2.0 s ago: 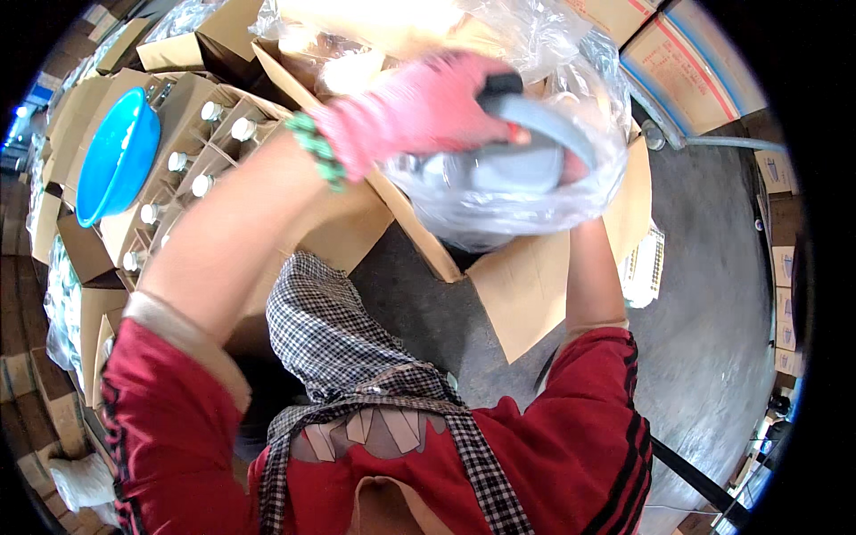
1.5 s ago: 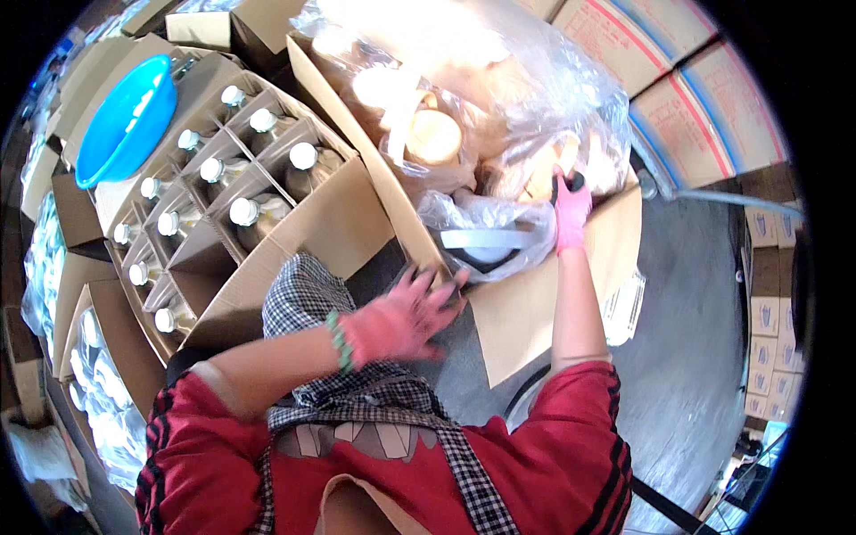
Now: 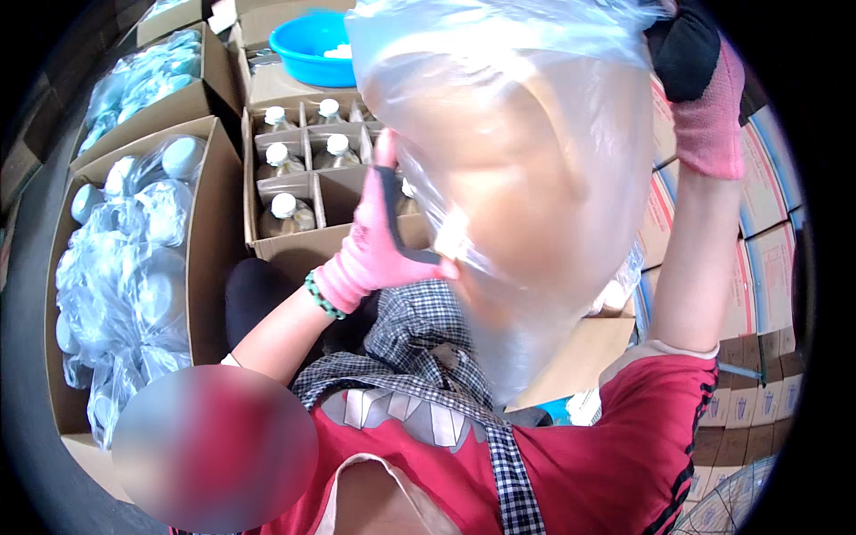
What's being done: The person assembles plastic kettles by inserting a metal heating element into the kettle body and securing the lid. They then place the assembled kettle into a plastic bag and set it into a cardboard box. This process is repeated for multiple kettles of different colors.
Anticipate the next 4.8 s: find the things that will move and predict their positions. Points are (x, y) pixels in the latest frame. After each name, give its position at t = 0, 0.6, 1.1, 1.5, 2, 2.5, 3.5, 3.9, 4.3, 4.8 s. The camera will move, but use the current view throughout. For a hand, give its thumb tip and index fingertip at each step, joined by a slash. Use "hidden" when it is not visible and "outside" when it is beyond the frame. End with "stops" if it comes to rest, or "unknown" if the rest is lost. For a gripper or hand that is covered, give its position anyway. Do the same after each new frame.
orange kettle body: (495, 181) (307, 266) (280, 251) (354, 239) (378, 246) (392, 255) (412, 252) (428, 260) (426, 250) (384, 198)
clear plastic bag: (508, 147) (277, 185) (260, 276) (347, 285) (350, 303) (340, 317) (353, 302) (354, 306) (366, 291) (215, 286)
left hand: (455, 276)/(390, 135) (274, 352)/(201, 249) (268, 355)/(237, 306) (319, 352)/(281, 282) (338, 350)/(299, 297) (348, 361)/(316, 305) (358, 353)/(346, 309) (343, 320)/(343, 296) (302, 335)/(298, 316) (231, 384)/(230, 379)

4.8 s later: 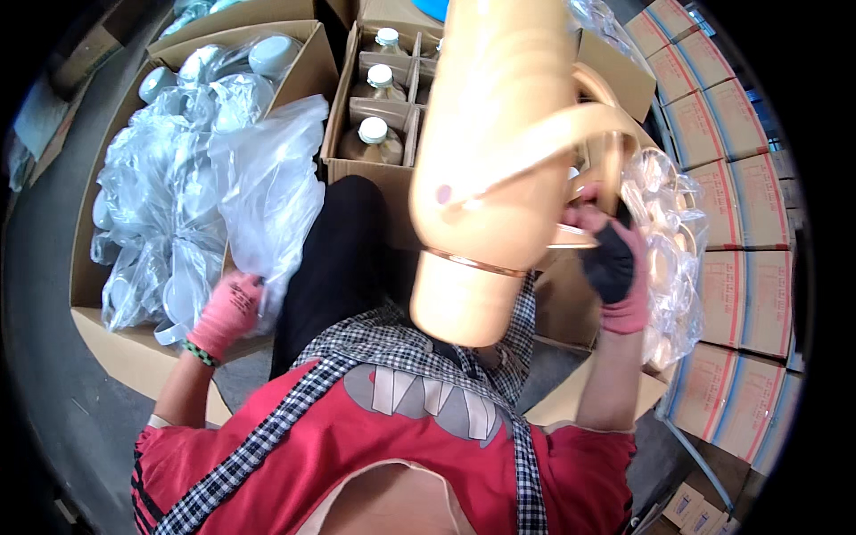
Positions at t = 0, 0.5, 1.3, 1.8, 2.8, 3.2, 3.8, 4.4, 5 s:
orange kettle body: (492, 160) (428, 217) (421, 219) (428, 227) (425, 254) (427, 215) stops
clear plastic bag: (274, 194) (275, 226) (275, 226) (275, 226) (275, 226) (275, 226) hidden hidden hidden
round orange kettle base lid: hidden (460, 109) (467, 133) (466, 122) (475, 88) (307, 22) (281, 64) (260, 84) (257, 97)
shiny silver inner flask: hidden hidden hidden hidden hidden hidden hidden (394, 69) (386, 4)
left hand: (259, 300)/(260, 295) (216, 274)/(208, 259) (425, 125)/(436, 97) (464, 130)/(465, 107) (465, 183)/(417, 105) (274, 67)/(287, 49) (240, 103)/(261, 79) (245, 116)/(261, 89) (287, 57)/(317, 29)
right hand: (599, 209)/(592, 190) (425, 319)/(437, 290) (524, 140)/(503, 128) (528, 124)/(495, 124) (472, 130)/(512, 72) (494, 20)/(454, 43) (380, 134)/(370, 132) (418, 54)/(428, 24) (511, 101)/(526, 78)

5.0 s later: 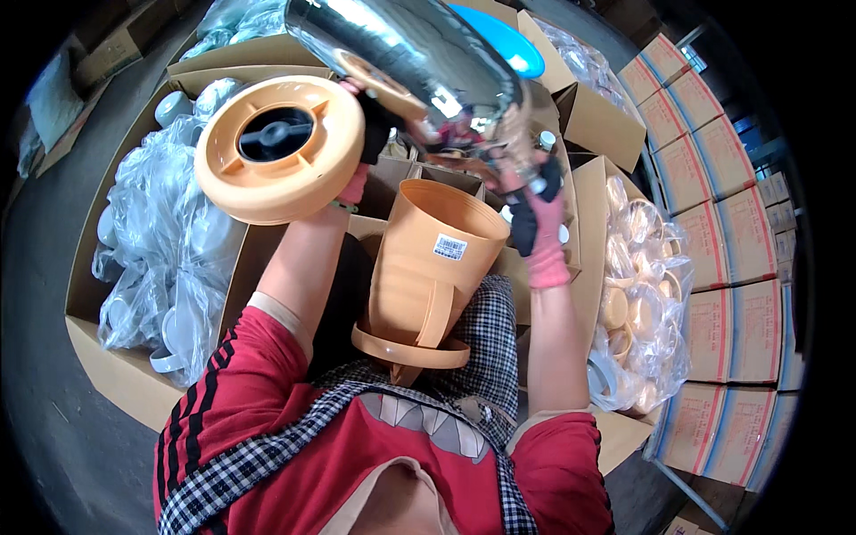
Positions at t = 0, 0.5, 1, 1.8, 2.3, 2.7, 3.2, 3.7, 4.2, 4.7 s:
orange kettle body: (428, 274) (428, 274) (428, 274) (428, 274) (428, 271) (425, 271) (417, 267) (426, 275) (414, 261) (429, 280)
round orange kettle base lid: (280, 147) (349, 167) (326, 190) (470, 148) (455, 187) (448, 191) (435, 189) (470, 200) (435, 186) (474, 209)
shiny silver inner flask: (408, 74) (472, 148) (439, 199) (446, 205) hidden hidden hidden hidden hidden hidden
left hand: (312, 112)/(341, 87) (332, 123)/(376, 119) (346, 160)/(379, 152) (430, 159)/(425, 87) (446, 201)/(433, 155) (415, 181)/(420, 166) (402, 145)/(415, 164) (437, 163)/(433, 158) (411, 157)/(418, 167) (434, 179)/(430, 170)
right hand: (508, 171)/(523, 147) (518, 164)/(514, 147) (472, 224)/(465, 193) (544, 135)/(502, 129) (508, 179)/(475, 177) (511, 197)/(488, 191) (510, 186)/(487, 185) (538, 176)/(519, 173) (488, 186)/(476, 176) (528, 175)/(502, 175)

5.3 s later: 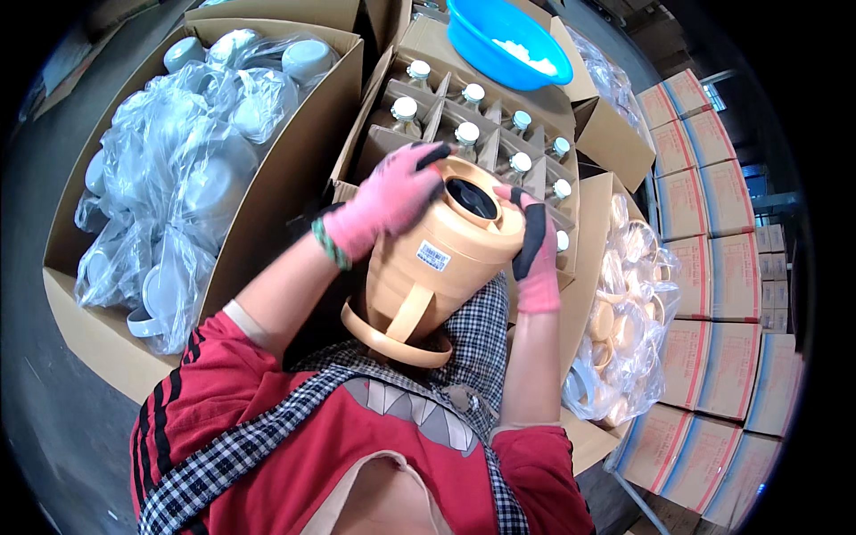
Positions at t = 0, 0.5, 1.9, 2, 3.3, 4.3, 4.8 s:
orange kettle body: (425, 274) (429, 281) (419, 272) (419, 270) (422, 243) (420, 249) (435, 260)
clear plastic bag: hidden hidden hidden hidden (402, 167) (433, 119) (439, 203)
round orange kettle base lid: (471, 205) (485, 213) (471, 211) (470, 208) hidden (453, 173) (464, 193)
left hand: (447, 180)/(451, 155) (468, 201)/(466, 162) (311, 259)/(312, 250) (311, 261)/(310, 251) (389, 354)/(410, 317) (380, 166)/(389, 157) (358, 305)/(378, 291)
right hand: (529, 196)/(505, 191) (531, 197)/(511, 186) (490, 224)/(492, 216) (489, 225)/(491, 216) (527, 185)/(517, 174) (495, 201)/(489, 192) (468, 325)/(465, 309)

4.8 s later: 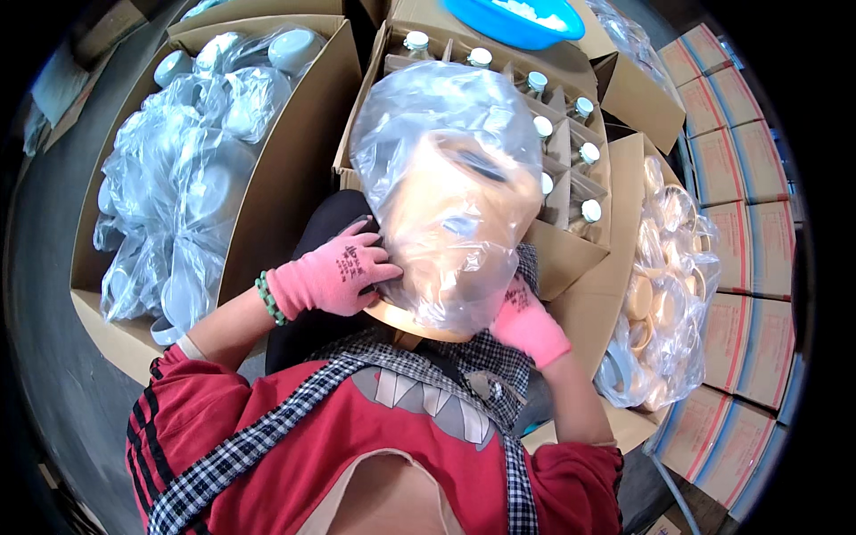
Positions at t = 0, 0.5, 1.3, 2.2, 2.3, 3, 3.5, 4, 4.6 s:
orange kettle body: (452, 241) (453, 227) (431, 169) (522, 222) (504, 150) (74, 230) (92, 274) (99, 271) (99, 271)
clear plastic bag: (448, 181) (431, 172) (417, 305) (482, 242) (484, 163) (75, 276) (98, 256) hidden hidden
grey kettle: (131, 284) (131, 284) (131, 284) (131, 284) (131, 284) (131, 295) (155, 280) (158, 274) (146, 274)
clear plastic bag: (135, 277) (135, 277) (135, 277) (135, 277) (135, 277) (136, 285) (157, 272) (160, 267) (139, 269)
left hand: (369, 297)/(389, 281) (361, 332)/(381, 306) (343, 316)/(283, 136) (113, 226)/(116, 237) (135, 215)/(143, 212) (165, 206)/(159, 194) (181, 213)/(162, 196) (120, 218)/(116, 220) (120, 256)/(111, 253)
right hand: (491, 310)/(487, 292) (439, 299)/(440, 293) (542, 247)/(553, 220) (503, 228)/(505, 205) (492, 203)/(492, 179) (113, 198)/(116, 199) (132, 246)/(136, 229) (347, 163)/(344, 137) (510, 235)/(517, 216)

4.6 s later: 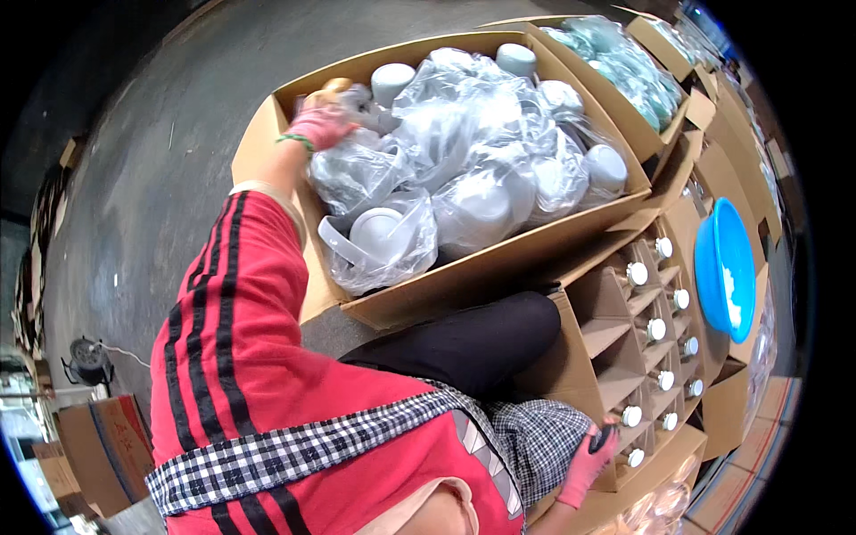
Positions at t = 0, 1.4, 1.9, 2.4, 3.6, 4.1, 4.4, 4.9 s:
grey kettle: (358, 167) (714, 359) (606, 314) (579, 314) (589, 457) (677, 436) (609, 355) (563, 362)
clear plastic bag: (358, 158) (702, 355) (587, 374) (540, 370) (563, 431) (564, 372) (511, 381) (514, 400)
right hand: (594, 430)/(607, 423) (671, 410)/(669, 368) (525, 409)/(574, 398) (472, 425)/(543, 427) (560, 524)/(585, 506) outside (542, 436)/(547, 427) (467, 423)/(488, 406)

